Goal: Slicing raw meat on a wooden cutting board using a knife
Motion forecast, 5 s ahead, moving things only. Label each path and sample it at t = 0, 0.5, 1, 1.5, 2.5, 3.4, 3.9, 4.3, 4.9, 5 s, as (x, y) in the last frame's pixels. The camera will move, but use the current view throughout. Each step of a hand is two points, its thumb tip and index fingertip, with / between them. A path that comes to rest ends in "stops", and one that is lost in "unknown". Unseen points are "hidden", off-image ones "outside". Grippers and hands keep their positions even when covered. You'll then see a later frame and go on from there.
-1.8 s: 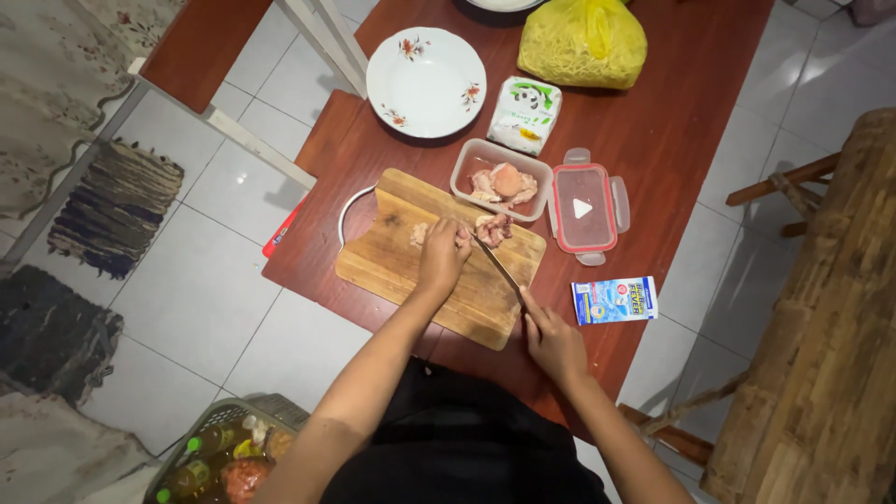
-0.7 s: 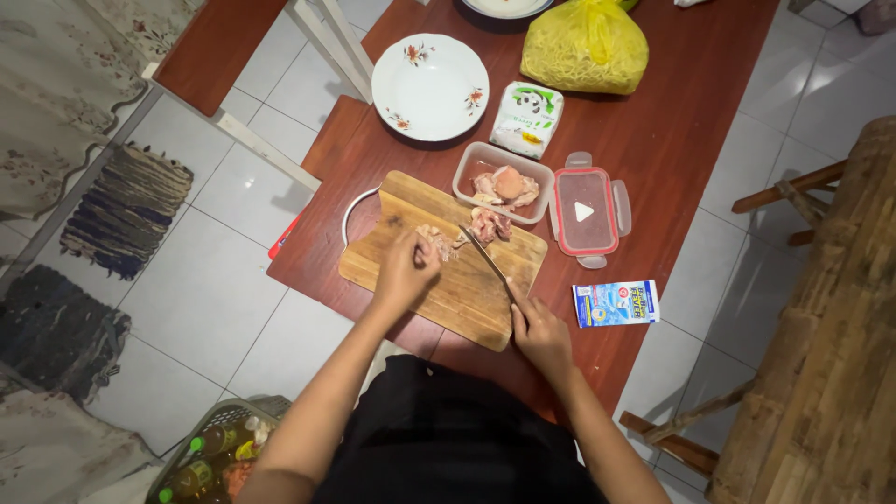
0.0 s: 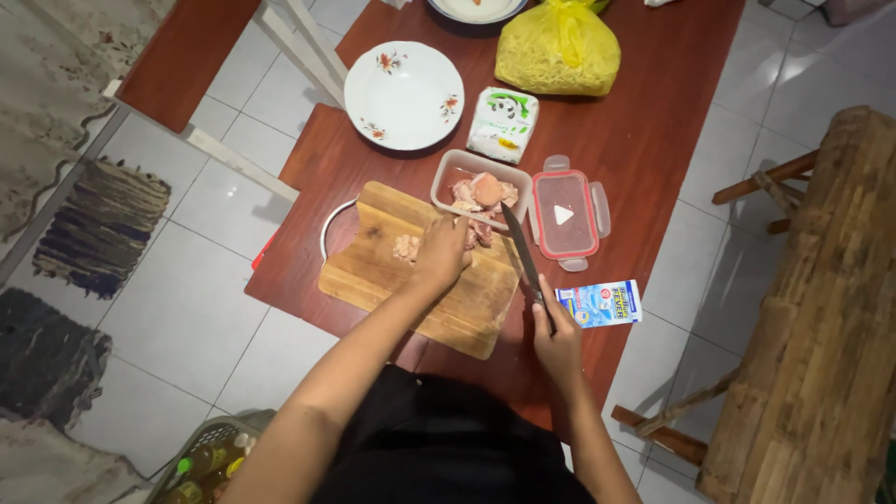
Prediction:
kitchen knife: (526, 266) (549, 264) (552, 267) (482, 267) (536, 270) (559, 266) (512, 274) (460, 280) (450, 276) (449, 276)
bony raw chicken piece: (476, 232) (463, 197) (474, 160) (457, 174) stops
raw chicken piece with skin: (486, 189) (486, 189) (486, 189) (486, 189) (501, 183) (482, 179) (404, 231) (375, 250) stops
left hand: (466, 254)/(464, 224) (475, 210)/(459, 197) (490, 166)/(467, 161) (472, 184)/(451, 175) (500, 201)/(496, 170) (471, 175)/(471, 173) (382, 233)/(385, 229) (361, 258)/(356, 252) (378, 238)/(369, 234) (375, 241)/(371, 233)
right hand: (538, 305)/(543, 275) (555, 306)/(562, 278) (558, 309)/(567, 280) (499, 294)/(489, 265) (553, 311)/(551, 280) (570, 305)/(572, 274) (532, 306)/(527, 278) (482, 307)/(471, 279) (473, 306)/(463, 278) (471, 306)/(464, 277)

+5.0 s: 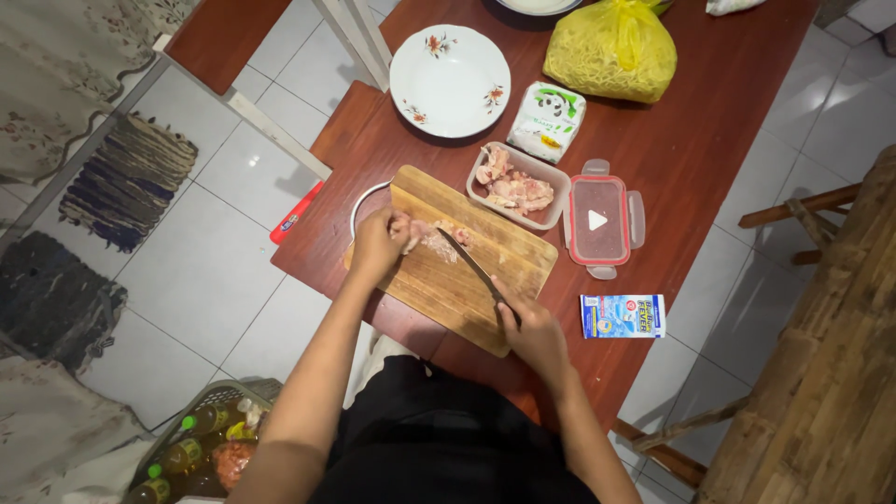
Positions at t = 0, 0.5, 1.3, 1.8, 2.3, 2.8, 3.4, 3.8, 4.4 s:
kitchen knife: (480, 272) (474, 269) (463, 276) (455, 268) (432, 247) (467, 276) (494, 298) (515, 296) (517, 285)
raw chicken piece with skin: (407, 231) (418, 228) (425, 235) (423, 231) (422, 230) (426, 234) (429, 239) (431, 246) (447, 233)
left hand: (406, 227)/(402, 219) (410, 219)/(403, 213) (428, 247)/(417, 237) (422, 245)/(414, 237) (422, 246)/(415, 241) (422, 243)/(411, 240) (420, 256)/(412, 248) (446, 264)/(443, 255) (454, 235)/(451, 218)
right hand: (499, 305)/(496, 275) (494, 305)/(491, 273) (487, 310)/(478, 279) (481, 303)/(468, 270) (452, 276)/(439, 251) (496, 316)/(487, 287) (518, 331)/(513, 297) (534, 331)/(534, 298) (534, 322)/(535, 288)

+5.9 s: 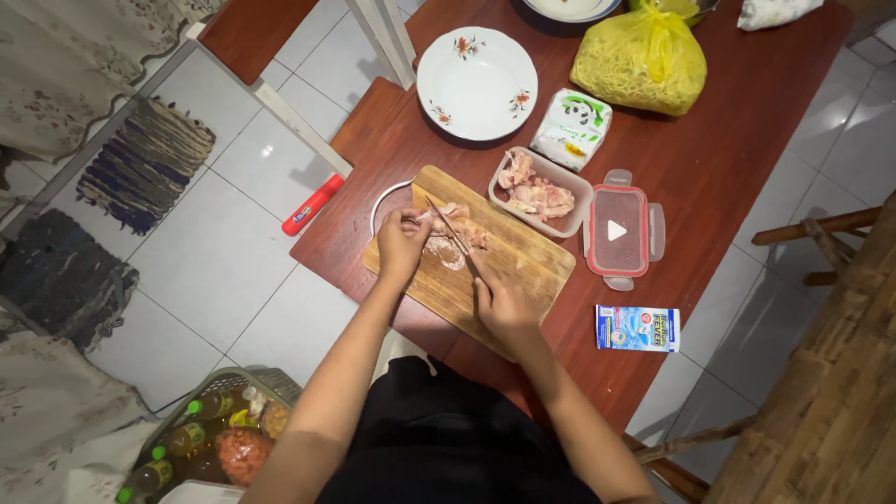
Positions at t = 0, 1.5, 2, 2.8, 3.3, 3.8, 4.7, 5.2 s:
kitchen knife: (462, 248) (478, 273) (460, 243) (483, 281) (460, 267) (468, 283) (465, 270) (458, 279)
raw chicken piece with skin: (434, 223) (433, 227) (436, 229) (427, 235) (427, 235) (425, 235) (420, 249) (420, 250)
left hand: (431, 221)/(418, 214) (434, 239)/(425, 224) (435, 233)/(427, 225) (432, 244)/(417, 245) (438, 243)/(423, 251) (434, 236)/(417, 246) (432, 260)/(416, 265) (433, 257)/(415, 265)
right hand: (479, 281)/(474, 250) (493, 306)/(491, 274) (474, 276)/(471, 245) (500, 313)/(498, 283) (470, 298)/(471, 267) (477, 317)/(479, 282) (478, 307)/(478, 272) (474, 311)/(468, 282)

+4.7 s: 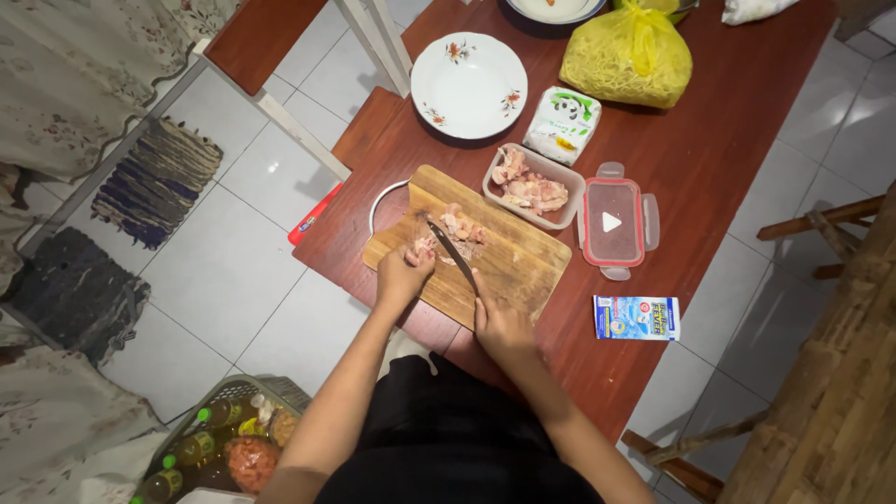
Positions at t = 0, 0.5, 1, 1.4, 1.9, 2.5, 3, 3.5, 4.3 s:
kitchen knife: (463, 267) (457, 276) (468, 278) (480, 288) (564, 269) (620, 278) (628, 270) stops
raw chicken piece with skin: (420, 249) (419, 250) (417, 251) (413, 261) (472, 210) (554, 158) (530, 158) hidden hidden
pale raw chicken piece: (538, 193) (538, 193) (538, 193) (538, 193) (538, 193) (538, 193) (538, 193) (538, 193) (558, 212)
left hand: (432, 259)/(417, 265) (433, 257)/(416, 265) (425, 242)/(421, 256) (419, 255)/(416, 273) (481, 219)/(457, 219) (551, 166)/(550, 163) (554, 203)/(549, 189) (560, 184)/(557, 174) (564, 206)/(564, 200)
right hand: (478, 303)/(477, 269) (474, 307)/(466, 278) (484, 313)/(479, 280) (498, 320)/(495, 288) (571, 306)/(580, 277) (614, 320)/(634, 294) (623, 308)/(639, 283) stops

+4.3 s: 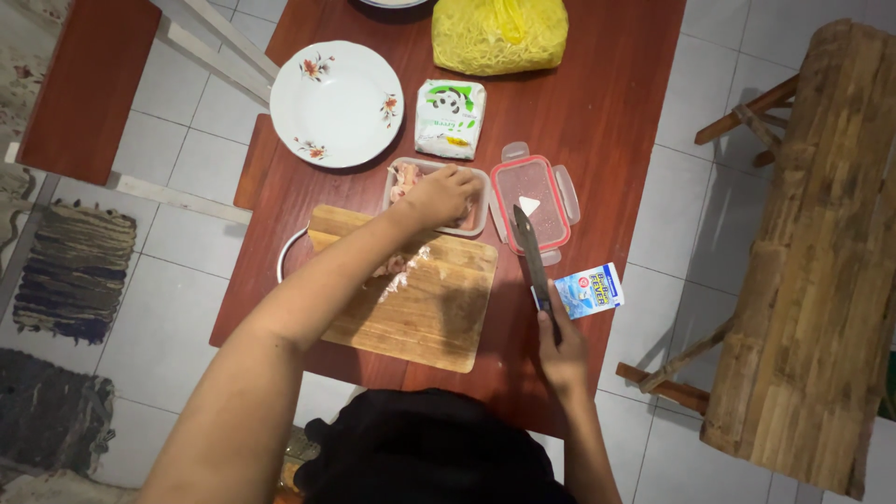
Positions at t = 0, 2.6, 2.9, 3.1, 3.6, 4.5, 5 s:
kitchen knife: (536, 269) (428, 297) (431, 297) (441, 313) stops
pale raw chicken piece: (466, 210) (438, 218) (438, 218) (438, 218) (437, 221) (453, 235) (424, 262)
right hand: (542, 313)/(553, 282) (448, 326)/(442, 293) (453, 329)/(447, 296) (448, 333)/(443, 305) (443, 225)/(425, 206) (463, 237)/(470, 230) (444, 255)/(449, 258)

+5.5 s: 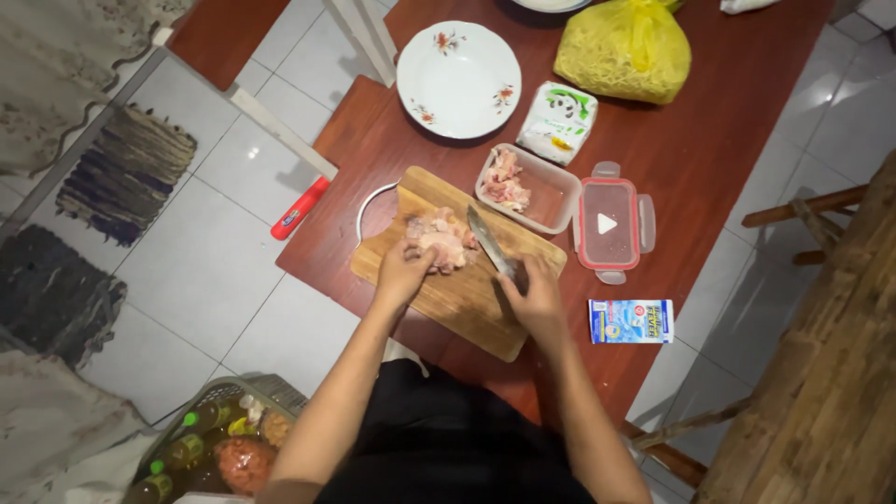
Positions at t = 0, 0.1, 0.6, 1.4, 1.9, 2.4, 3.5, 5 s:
kitchen knife: (501, 265) (502, 264) (484, 270) (452, 262) (459, 261) (473, 278) (451, 277) (455, 289)
pale raw chicken piece: (442, 248) (434, 248) (425, 248) (428, 250) (429, 249) (431, 252) (419, 253) (414, 250)
left hand: (438, 250)/(433, 246) (426, 249)/(416, 246) (432, 259)/(412, 243) (438, 257)/(421, 247) (435, 254)/(418, 246) (436, 257)/(424, 245) (421, 259)/(416, 256) (419, 255)/(404, 255)
right hand: (502, 273)/(513, 259) (502, 291)/(519, 274) (496, 293)/(503, 272) (466, 293)/(455, 258) (475, 296)/(463, 263) (491, 304)/(483, 272) (466, 303)/(457, 273) (470, 314)/(462, 283)

